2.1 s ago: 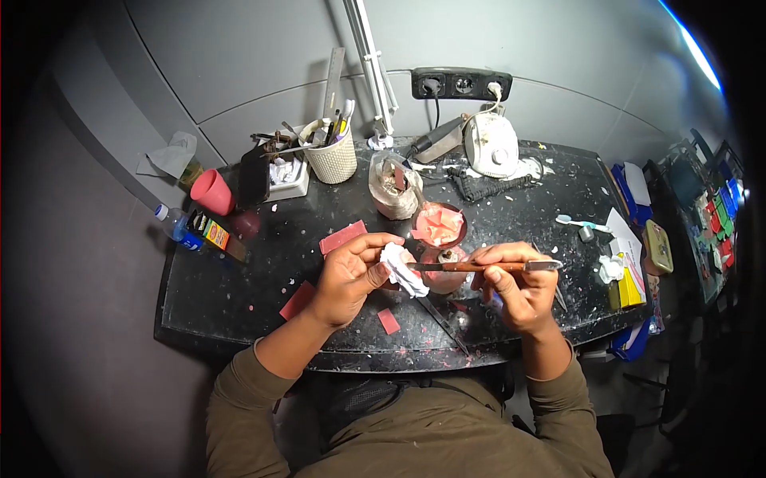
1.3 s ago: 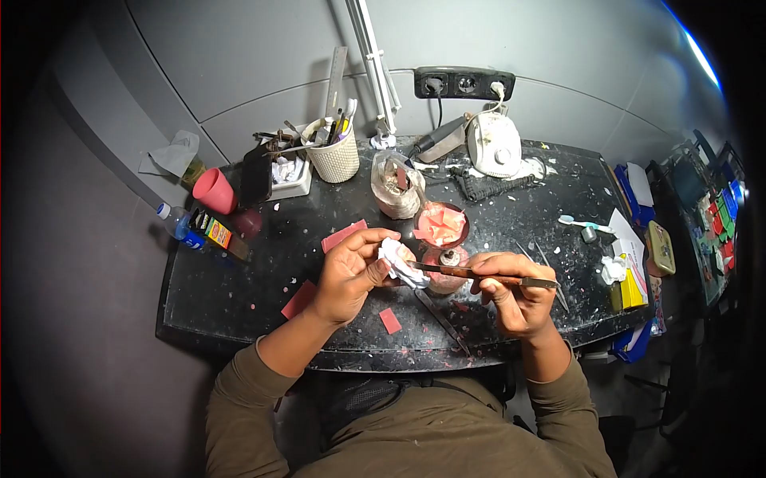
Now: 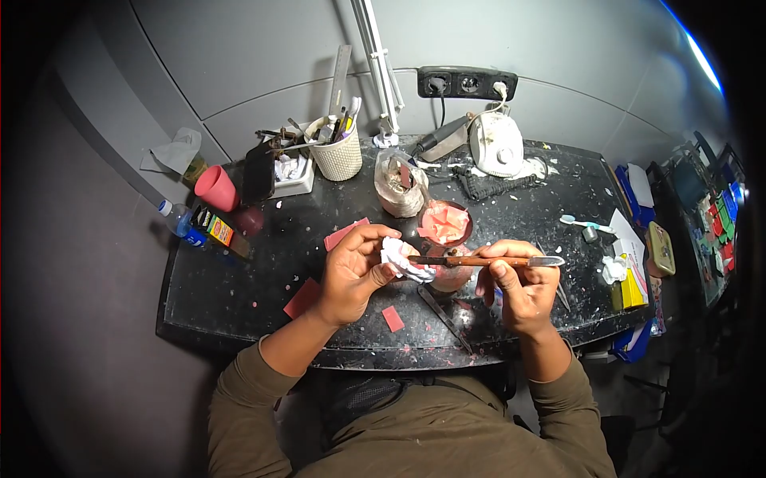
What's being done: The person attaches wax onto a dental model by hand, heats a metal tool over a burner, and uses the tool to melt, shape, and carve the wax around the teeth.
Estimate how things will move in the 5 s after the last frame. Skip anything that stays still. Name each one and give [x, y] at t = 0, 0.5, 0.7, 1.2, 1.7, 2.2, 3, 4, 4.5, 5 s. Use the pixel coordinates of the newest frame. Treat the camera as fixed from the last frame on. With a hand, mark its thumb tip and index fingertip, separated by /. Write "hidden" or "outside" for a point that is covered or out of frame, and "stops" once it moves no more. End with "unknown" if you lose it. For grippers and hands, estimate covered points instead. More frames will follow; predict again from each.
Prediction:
white dental model with pink wax: [406, 261] [406, 260] [407, 261] [406, 260] [404, 270] [404, 267] [407, 278] stops
wax knife with wooden handle: [485, 261] [483, 263] [484, 263] [487, 259] [499, 244] [514, 239] [495, 256] [483, 268] [485, 262] [488, 260]
left hand: [397, 266]/[396, 235] [400, 268]/[401, 235] [399, 267]/[400, 234] [400, 265]/[397, 234] [399, 264]/[399, 240] [391, 253]/[405, 236] [399, 261]/[414, 248] [401, 264]/[417, 252] [404, 267]/[420, 255] [401, 265]/[417, 249]
right hand: [495, 263]/[487, 253] [489, 267]/[483, 256] [492, 265]/[487, 254] [494, 261]/[487, 250] [512, 235]/[500, 239] [529, 226]/[520, 231] [504, 251]/[496, 250] [486, 266]/[479, 260] [487, 262]/[480, 258] [492, 260]/[485, 256]

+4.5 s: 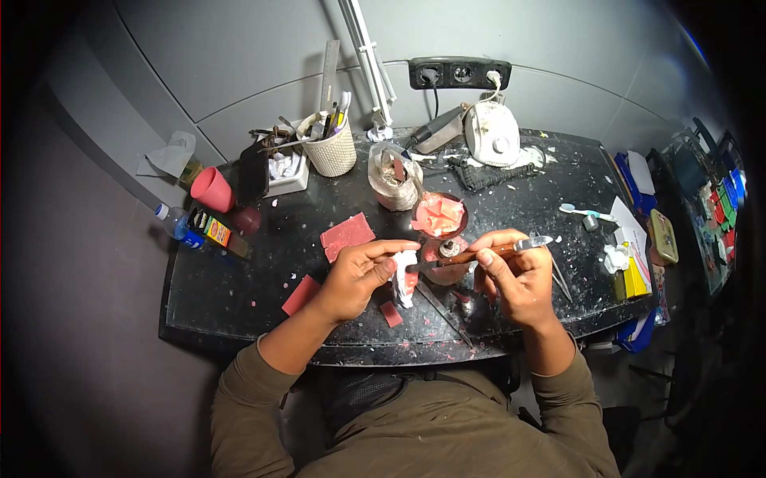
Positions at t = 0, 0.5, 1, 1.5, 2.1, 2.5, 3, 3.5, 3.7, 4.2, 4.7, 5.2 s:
wax knife with wooden handle: [481, 255] [483, 252] [484, 251] [501, 242] [512, 233] [514, 230] [516, 226] [510, 221] [514, 222] [513, 234] [474, 269] [473, 274]
left hand: [399, 262]/[415, 248] [396, 259]/[412, 242] [398, 262]/[410, 239] [395, 260]/[406, 235] [387, 250]/[411, 242] [388, 250]/[412, 243] [387, 246]/[410, 241] [396, 257]/[413, 233] [395, 255]/[412, 233] [395, 255]/[415, 255] stops
right hand: [482, 255]/[475, 250] [487, 252]/[480, 248] [490, 250]/[483, 246] [505, 236]/[498, 237] [528, 219]/[520, 227] unknown

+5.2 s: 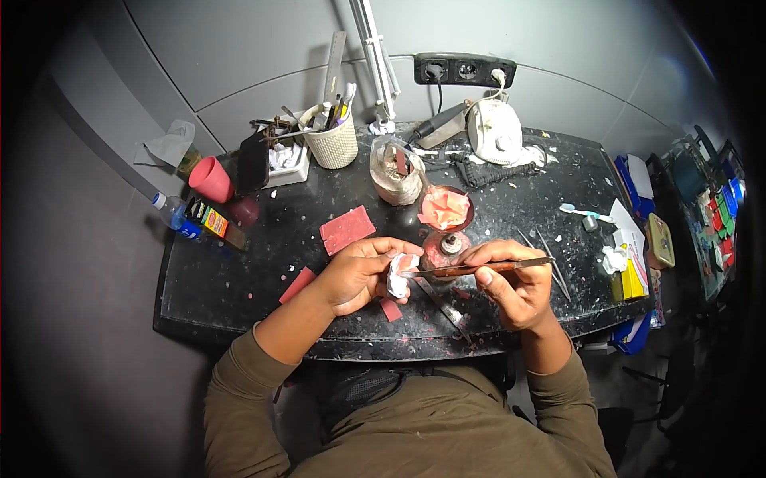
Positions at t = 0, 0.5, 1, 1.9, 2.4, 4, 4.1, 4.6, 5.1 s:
white dental model with pink wax: [402, 274] [402, 269] [406, 264] [408, 267] [408, 267] [397, 245] stops
wax knife with wooden handle: [476, 269] [512, 228] [509, 236] [484, 253] [483, 256] [520, 230] stops
left hand: [394, 250]/[418, 251] [389, 245]/[414, 238] [404, 292]/[417, 235] [406, 292]/[423, 243] [404, 295]/[424, 250] [404, 269]/[400, 222] stops
right hand: [479, 272]/[472, 267] [526, 217]/[519, 222] [521, 225]/[512, 228] [491, 252]/[483, 246] [490, 254]/[483, 248] [534, 219]/[527, 224] stops

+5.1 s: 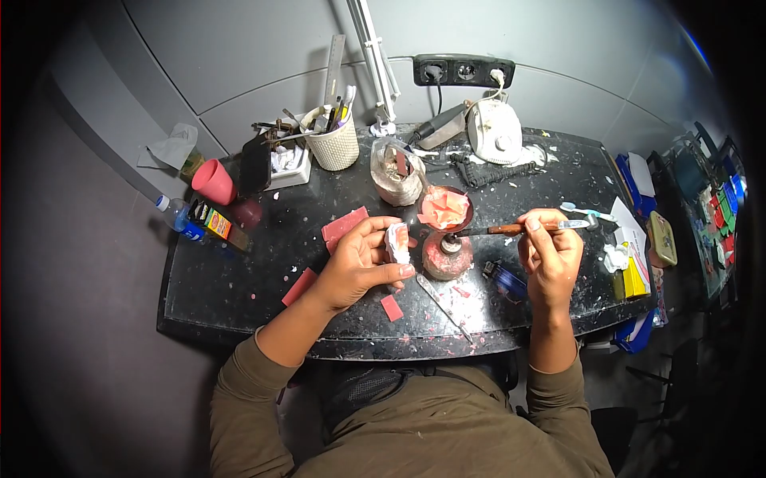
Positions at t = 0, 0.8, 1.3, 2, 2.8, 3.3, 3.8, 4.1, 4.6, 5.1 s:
white dental model with pink wax: [399, 245] [398, 245] [398, 244] [398, 244] [401, 245] [404, 251] [409, 256] stops
wax knife with wooden handle: [518, 228] [517, 223] [528, 220] [508, 226] [506, 228] [515, 228] [504, 241] [490, 251] stops
right hand: [531, 218]/[525, 223] [519, 224]/[514, 220] [537, 213]/[531, 214] [517, 216]/[509, 224] [514, 218]/[508, 223] [530, 216]/[524, 219] [514, 234]/[510, 231] [491, 247]/[489, 244] [485, 252]/[484, 246] [484, 249]/[484, 245]

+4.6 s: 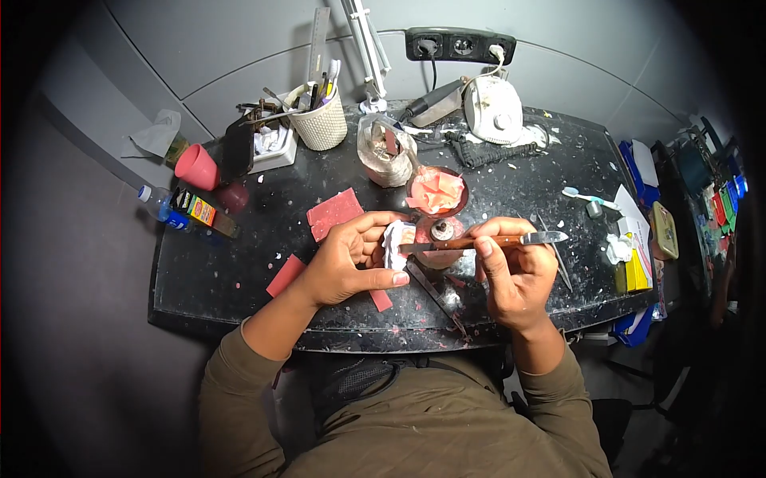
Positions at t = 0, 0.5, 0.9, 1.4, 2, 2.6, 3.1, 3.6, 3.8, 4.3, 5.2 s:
white dental model with pink wax: [399, 246] [399, 246] [398, 244] [398, 245] [398, 246] [399, 249] [400, 253] [402, 255] [402, 255] [400, 254] [361, 237]
wax knife with wooden handle: [483, 243] [484, 242] [480, 236] [481, 239] [480, 243] [478, 240] [480, 243] [481, 242] [482, 243] [480, 242] [507, 254]
left hand: [402, 281]/[401, 220] [403, 283]/[402, 221] [401, 282]/[405, 214] [397, 286]/[406, 215] [404, 289]/[401, 213] [403, 293]/[403, 214] [400, 298]/[406, 217] [403, 298]/[407, 219] [403, 299]/[407, 221] [405, 297]/[408, 218] [387, 271]/[364, 195]
right hand: [481, 242]/[480, 235] [480, 239]/[479, 234] [488, 234]/[484, 229] [496, 231]/[489, 226] [488, 238]/[485, 232] [495, 231]/[487, 226] [498, 232]/[488, 229] [499, 229]/[490, 227] [502, 229]/[492, 227] [497, 231]/[489, 230] [521, 242]/[531, 256]

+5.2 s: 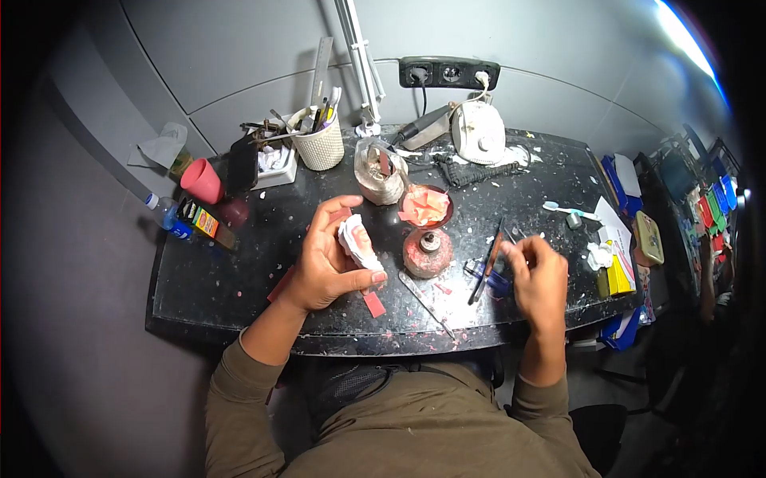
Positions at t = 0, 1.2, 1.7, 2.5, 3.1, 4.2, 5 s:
white dental model with pink wax: [359, 245] [417, 310] [407, 310] [412, 325] [416, 311] [410, 298] [402, 308]
flat steel carving tool: [426, 305] [491, 336] [467, 358] [480, 337] [492, 331] [450, 367] [450, 360]
left hand: [381, 274]/[362, 209] [413, 317]/[401, 291] [410, 317]/[398, 293] [404, 327]/[408, 293] [413, 322]/[412, 292] [415, 314]/[401, 300] [411, 318]/[402, 295]
right hand: [502, 250]/[512, 263] [451, 316]/[452, 307] [431, 325]/[431, 314] [441, 325]/[439, 314] [454, 311]/[453, 303] [425, 332]/[429, 318] [425, 325]/[429, 314]

